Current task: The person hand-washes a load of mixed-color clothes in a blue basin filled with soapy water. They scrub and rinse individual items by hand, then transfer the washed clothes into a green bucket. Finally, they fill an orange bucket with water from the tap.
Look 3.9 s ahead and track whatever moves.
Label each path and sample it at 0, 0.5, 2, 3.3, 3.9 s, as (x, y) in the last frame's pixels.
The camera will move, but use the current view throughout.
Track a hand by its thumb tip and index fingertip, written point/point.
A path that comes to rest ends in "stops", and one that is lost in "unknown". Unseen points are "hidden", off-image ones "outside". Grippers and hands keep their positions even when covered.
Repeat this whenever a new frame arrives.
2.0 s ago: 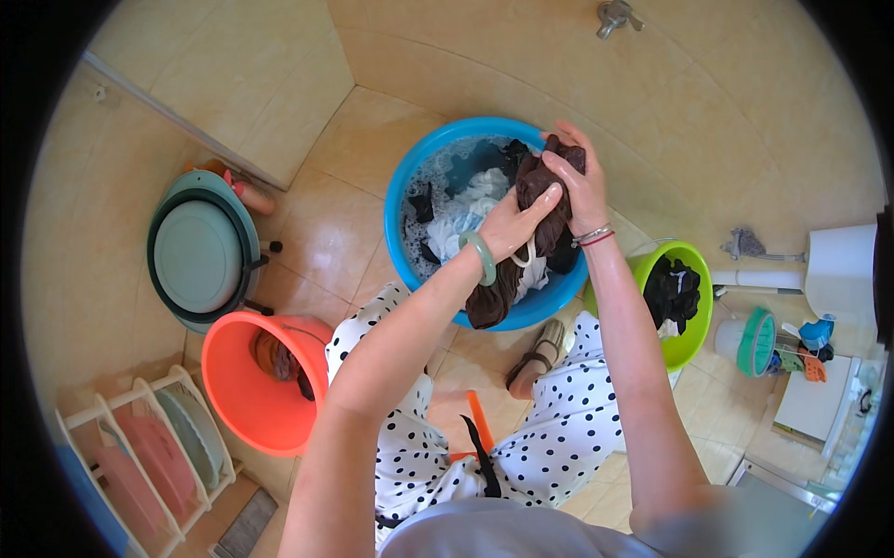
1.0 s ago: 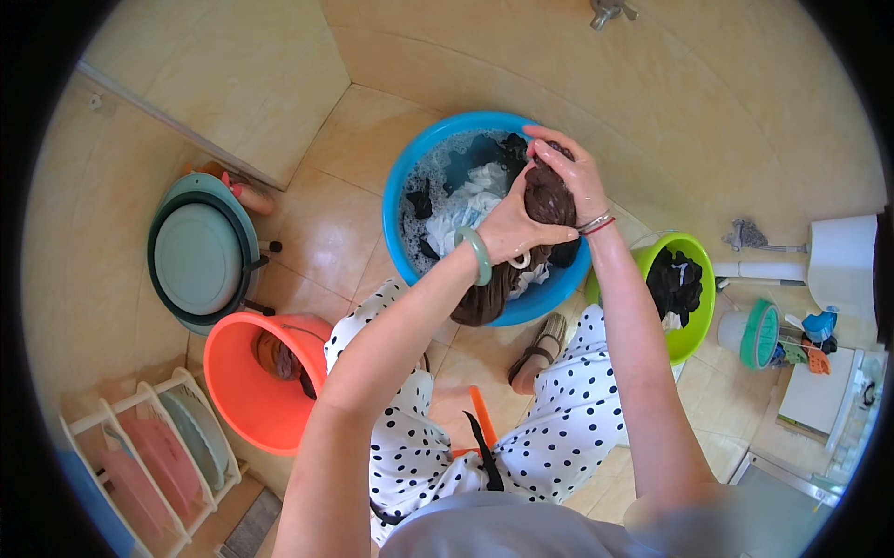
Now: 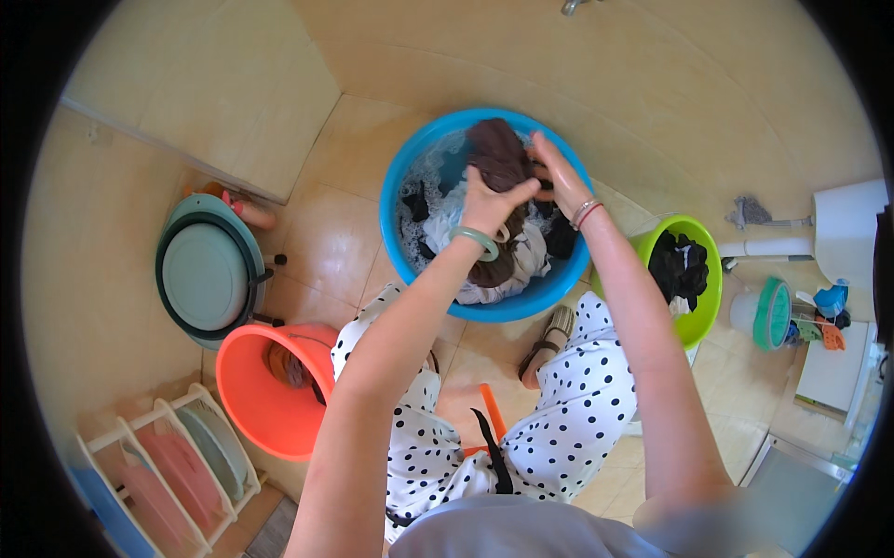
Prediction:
dark brown garment: (500, 174) (577, 203) (676, 279) stops
white and pale blue garment: (447, 216) hidden (485, 200) (478, 146) (476, 137)
left hand: (534, 183)/(498, 152) (552, 160)/(527, 152) (466, 245)/(463, 218) (506, 174)/(506, 162) (486, 220)/(466, 185)
right hand: (541, 137)/(529, 143) (619, 229)/(624, 224) (486, 184)/(484, 159) (510, 189)/(508, 161) (549, 149)/(541, 136)

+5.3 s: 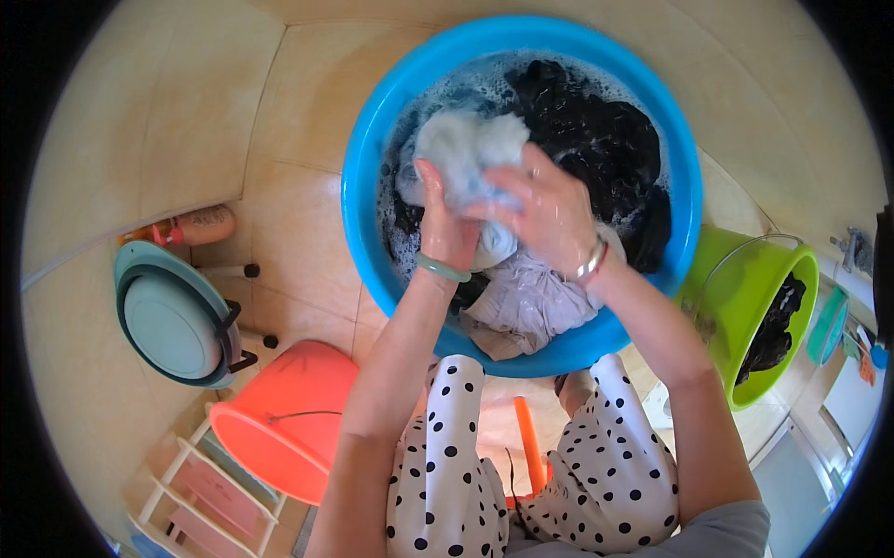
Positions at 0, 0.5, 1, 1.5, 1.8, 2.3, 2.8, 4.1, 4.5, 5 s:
white and pale blue garment: (472, 167) (504, 192) (498, 176) (483, 161) (465, 175) (493, 187) (490, 157) (501, 166) (510, 146) (477, 154)
left hand: (419, 161)/(467, 149) (453, 145)/(505, 144) (460, 148)/(478, 143) (460, 164)/(427, 146) (421, 134)/(468, 126) (444, 141)/(486, 130) (424, 150)/(417, 130) (453, 118)/(473, 103) (443, 119)/(461, 101) (448, 134)/(462, 123)
right hand: (480, 216)/(492, 188) (431, 298)/(449, 280) (528, 134)/(531, 129) (513, 153)/(526, 148) (445, 280)/(451, 252) (406, 270)/(426, 257) (537, 122)/(547, 102) (437, 228)/(455, 221) (561, 121)/(569, 114) (491, 152)/(492, 127)

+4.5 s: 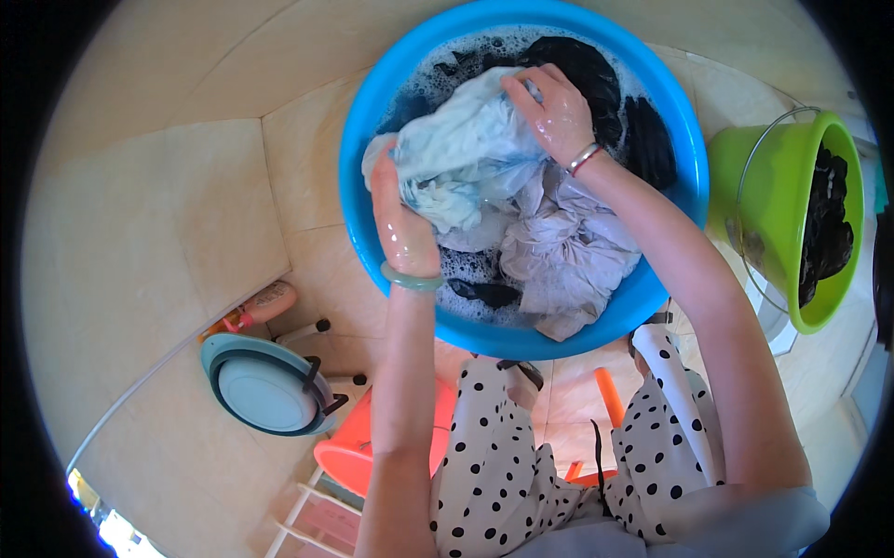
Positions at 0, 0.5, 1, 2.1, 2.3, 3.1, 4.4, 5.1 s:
white and pale blue garment: (464, 151) (450, 166) (448, 190) (494, 151) (519, 169) (462, 185) (460, 182) (474, 201)
left hand: (386, 162)/(399, 137) (415, 162)/(429, 142) (358, 168)/(409, 132) (478, 192)/(416, 146) (462, 190)/(418, 159) (397, 147)/(446, 115) (388, 171)/(434, 155) (382, 176)/(403, 162)
right hand: (504, 100)/(511, 88) (459, 159)/(450, 136) (390, 310)/(376, 301) (476, 126)/(449, 91) (469, 183)/(448, 157) (419, 310)/(412, 294) (433, 253)/(429, 248) (410, 180)/(421, 176)

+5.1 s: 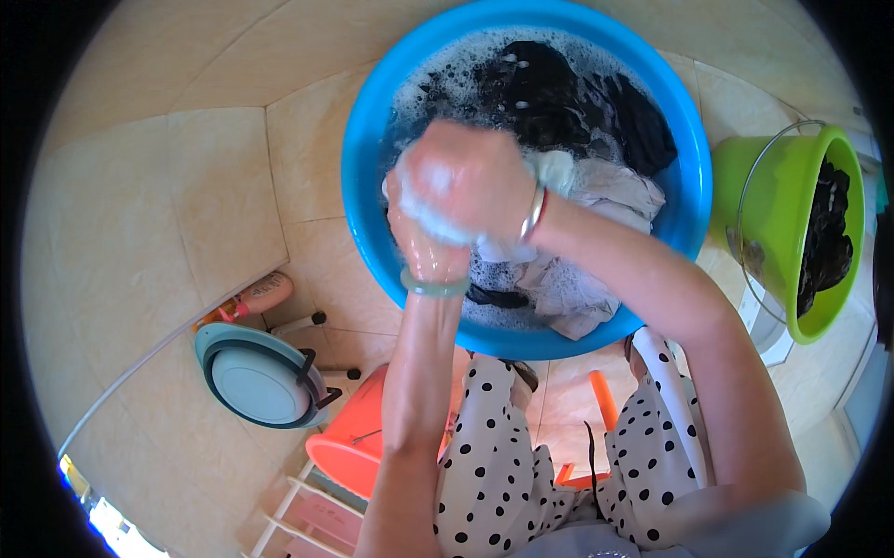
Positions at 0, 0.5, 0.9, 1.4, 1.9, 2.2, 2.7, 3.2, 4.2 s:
white and pale blue garment: (482, 195) (467, 166) (471, 159) (470, 253) (524, 216) (514, 204) (488, 207) (512, 265) (517, 225)
left hand: (391, 164)/(412, 152) (498, 206)/(464, 161) (461, 178)/(439, 158) (420, 206)/(462, 187) (464, 199)/(508, 174) (426, 191)/(466, 160) (509, 223)/(470, 204) (539, 305)/(561, 292) (488, 213)/(477, 185)
right hand: (419, 171)/(430, 167) (496, 171)/(474, 146) (479, 140)/(472, 119) (468, 423)/(449, 431) (549, 149)/(500, 120) (525, 158)/(530, 117) (532, 132)/(481, 143) (471, 173)/(451, 212) (554, 141)/(524, 174)

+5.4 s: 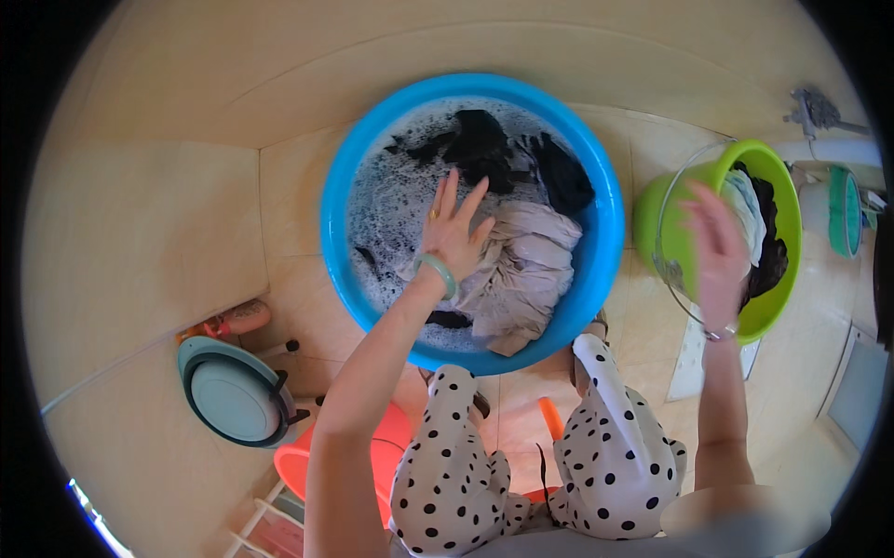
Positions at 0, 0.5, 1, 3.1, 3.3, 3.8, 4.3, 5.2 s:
black garment: (472, 146) (441, 148) (420, 196) (408, 199) (419, 201) (447, 185) (419, 218) (438, 193)
left hand: (489, 219)/(484, 181) (430, 217)/(422, 201) (380, 177)/(422, 158) (388, 180)/(426, 160) (390, 204)/(404, 185) (412, 198)/(410, 192) (380, 191)/(429, 174) (381, 204)/(396, 197)
right hand: (688, 221)/(691, 189) (471, 200)/(450, 165) (405, 294)/(396, 256) (374, 279)/(373, 262) (430, 200)/(434, 189) (470, 183)/(476, 150) (415, 310)/(413, 299) (477, 143)/(480, 145)

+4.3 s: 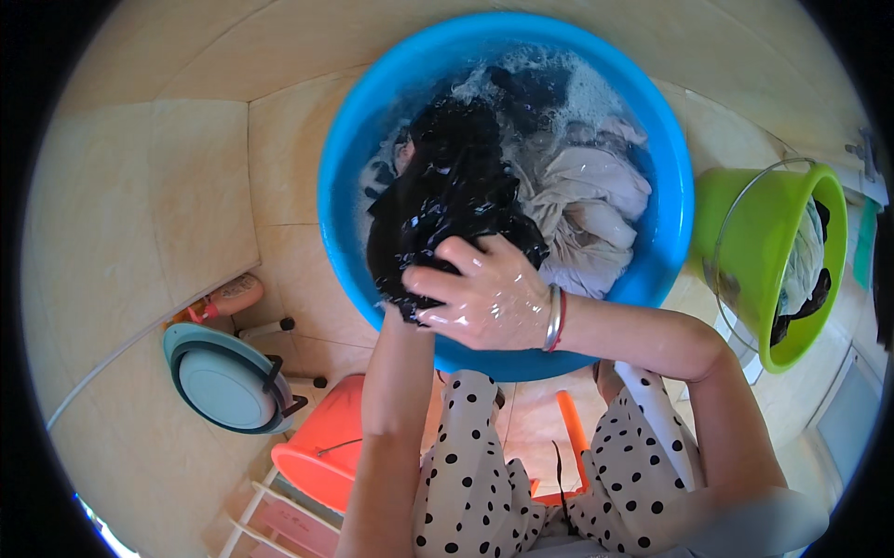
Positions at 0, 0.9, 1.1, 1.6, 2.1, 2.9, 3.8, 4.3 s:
black garment: (450, 202) (472, 163) (477, 140) (481, 147) (422, 233) (515, 221) (579, 260) (499, 305)
left hand: (390, 158)/(457, 137) (391, 175)/(409, 164) (402, 178)/(385, 166) (450, 168)/(412, 150) (385, 181)/(433, 142) (449, 237)/(486, 187) (576, 336)/(581, 330) (543, 371)/(559, 373)
right hand: (436, 319)/(434, 305) (521, 102)/(522, 105) (527, 108)/(549, 81) (506, 123)/(529, 98) (456, 335)/(507, 302) (545, 197)/(547, 117) (529, 203)/(511, 206) (415, 298)/(420, 278)

